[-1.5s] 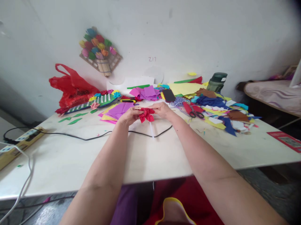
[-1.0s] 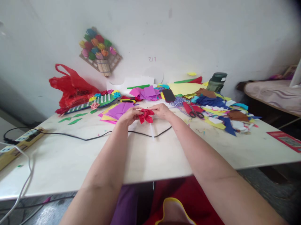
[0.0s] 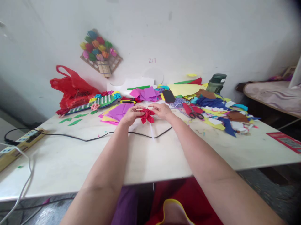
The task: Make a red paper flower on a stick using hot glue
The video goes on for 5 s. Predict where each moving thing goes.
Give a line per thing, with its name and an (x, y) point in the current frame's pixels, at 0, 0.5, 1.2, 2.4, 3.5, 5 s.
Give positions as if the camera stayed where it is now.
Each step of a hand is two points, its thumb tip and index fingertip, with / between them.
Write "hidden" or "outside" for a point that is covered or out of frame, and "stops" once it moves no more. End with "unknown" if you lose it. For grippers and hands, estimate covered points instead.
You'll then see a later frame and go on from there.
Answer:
red paper flower: (147, 116) (148, 117) (146, 115) (142, 112) (144, 113) (145, 113)
white hot glue gun: (152, 124) (152, 124) (152, 124) (164, 100) (161, 105) (160, 104)
thin pale stick: (145, 109) (152, 110) (165, 111) hidden hidden hidden
right hand: (153, 110)/(147, 106) (152, 112)/(151, 112) (168, 112)/(167, 112) (159, 108)/(163, 108) (156, 113)/(161, 111) (155, 113)/(157, 110)

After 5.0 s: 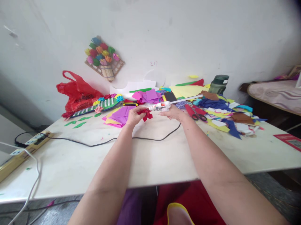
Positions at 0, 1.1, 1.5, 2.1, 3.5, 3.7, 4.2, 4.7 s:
red paper flower: (147, 116) (140, 107) (147, 111) (154, 117) (156, 121) stops
white hot glue gun: (163, 107) (164, 106) (155, 120) (163, 121) stops
left hand: (147, 114)/(147, 109) (138, 108)/(135, 103) (145, 111)/(143, 105) (153, 116)/(152, 112) (154, 120)/(152, 113) stops
right hand: (158, 115)/(160, 112) (162, 113)/(163, 109) (158, 121)/(155, 117) (155, 109)/(154, 111) (157, 115)/(156, 114) stops

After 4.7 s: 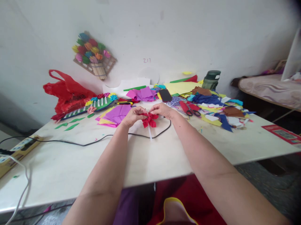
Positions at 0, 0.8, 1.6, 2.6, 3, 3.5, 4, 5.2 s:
red paper flower: (150, 119) (149, 118) (148, 116) (146, 109) (146, 110) (147, 113) (146, 116) (143, 115)
left hand: (148, 119)/(145, 114) (147, 119)/(146, 112) (147, 116)/(144, 112) (144, 111)/(141, 103) (145, 114)/(143, 103) (142, 110)/(144, 104) (144, 111)/(144, 110) (142, 110)/(138, 110)
right hand: (151, 114)/(150, 113) (150, 112)/(150, 113) (151, 109)/(149, 109) (150, 108)/(153, 109) (150, 107)/(151, 108) (149, 108)/(150, 108) (147, 110)/(147, 110) (167, 115)/(168, 111)

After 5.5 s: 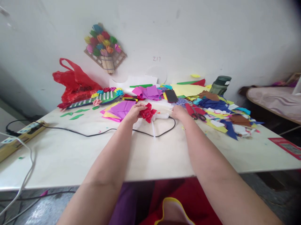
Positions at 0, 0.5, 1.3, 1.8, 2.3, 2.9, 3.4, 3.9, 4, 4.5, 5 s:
thin pale stick: (166, 111) (160, 102) (154, 109) (151, 108) stops
left hand: (148, 108)/(144, 107) (149, 109)/(145, 108) (151, 112)/(148, 111) (152, 112)/(150, 111) (149, 110)/(148, 111) (149, 109)/(146, 111) (151, 109)/(149, 112) (151, 110)/(149, 112) (151, 110)/(149, 112) stops
right hand: (173, 114)/(172, 112) (164, 104)/(163, 108) (154, 110)/(150, 108) (153, 110)/(149, 109) (153, 111)/(148, 110) (153, 111)/(147, 108) (151, 109)/(150, 112) stops

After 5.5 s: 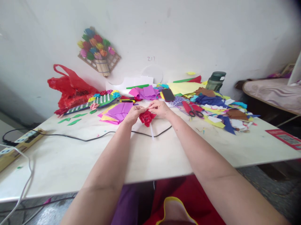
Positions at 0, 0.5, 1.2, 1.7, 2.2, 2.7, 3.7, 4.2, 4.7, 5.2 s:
right hand: (148, 110)/(147, 111) (150, 111)/(147, 112) (149, 110)/(146, 110) (149, 110)/(146, 111) (152, 114)/(147, 112) (156, 117)/(145, 113) (147, 111)/(142, 109) stops

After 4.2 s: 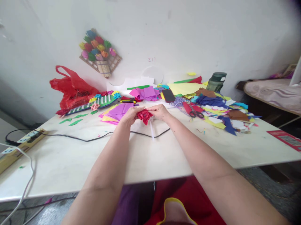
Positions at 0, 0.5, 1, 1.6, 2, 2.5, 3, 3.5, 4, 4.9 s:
left hand: (146, 108)/(144, 111) (147, 110)/(143, 113) (145, 111)/(143, 112) (141, 110)/(142, 103) (144, 111)/(143, 101) (144, 110)/(142, 102) (141, 109)/(141, 104) (141, 109)/(141, 103) (141, 109)/(143, 106) (145, 110)/(144, 105)

